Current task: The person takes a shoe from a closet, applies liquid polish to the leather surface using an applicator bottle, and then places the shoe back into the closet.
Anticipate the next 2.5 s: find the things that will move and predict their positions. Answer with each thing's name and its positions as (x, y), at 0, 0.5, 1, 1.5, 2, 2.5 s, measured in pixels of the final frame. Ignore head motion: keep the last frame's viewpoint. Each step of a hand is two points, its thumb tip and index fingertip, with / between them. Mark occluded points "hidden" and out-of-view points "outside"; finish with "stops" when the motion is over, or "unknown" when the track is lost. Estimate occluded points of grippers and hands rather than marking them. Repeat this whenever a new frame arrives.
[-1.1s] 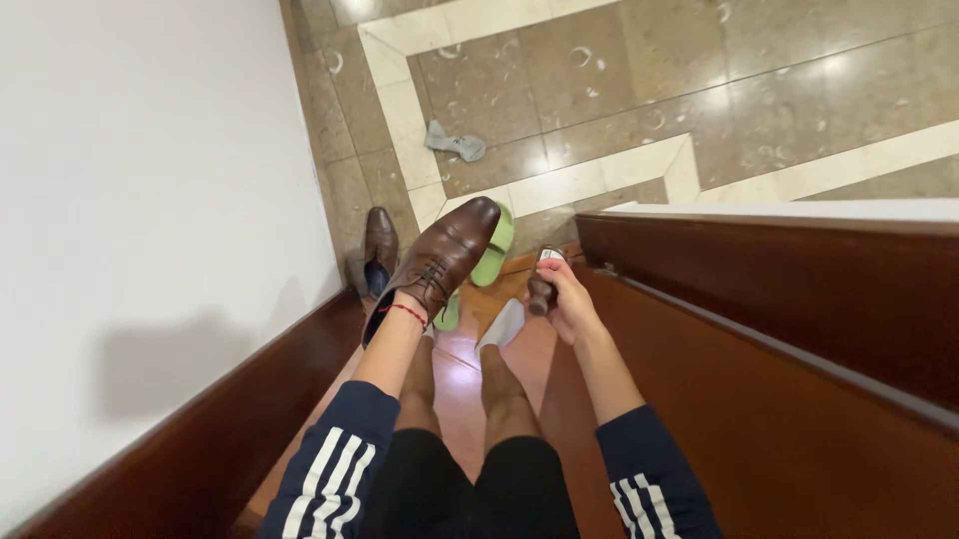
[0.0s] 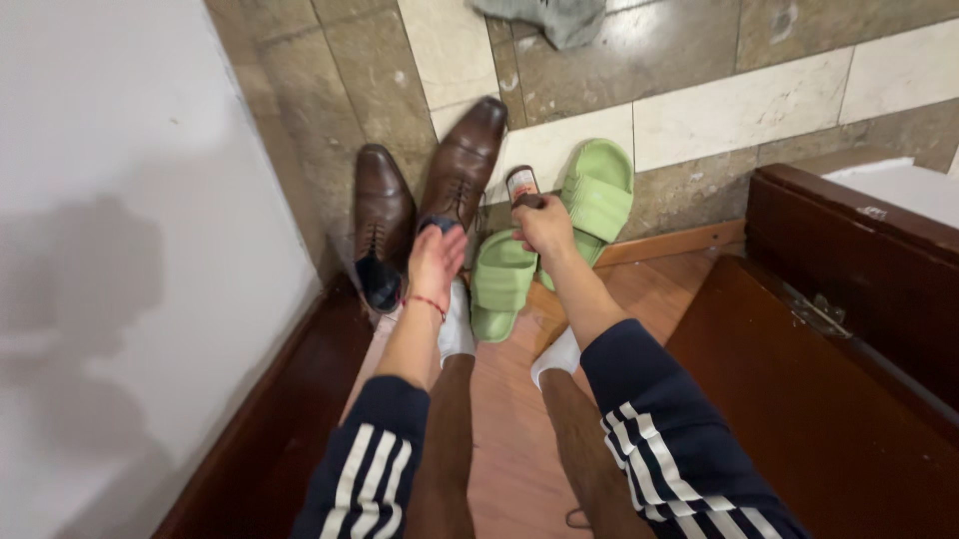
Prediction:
brown leather dress shoe: (460, 172) (453, 190) (453, 190) (453, 190) hidden hidden
left hand: (431, 231)/(437, 226) (460, 296)/(472, 292) (637, 495)/(652, 456) outside outside outside
right hand: (516, 211)/(529, 201) (578, 284)/(582, 276) (799, 473)/(759, 438) outside outside outside

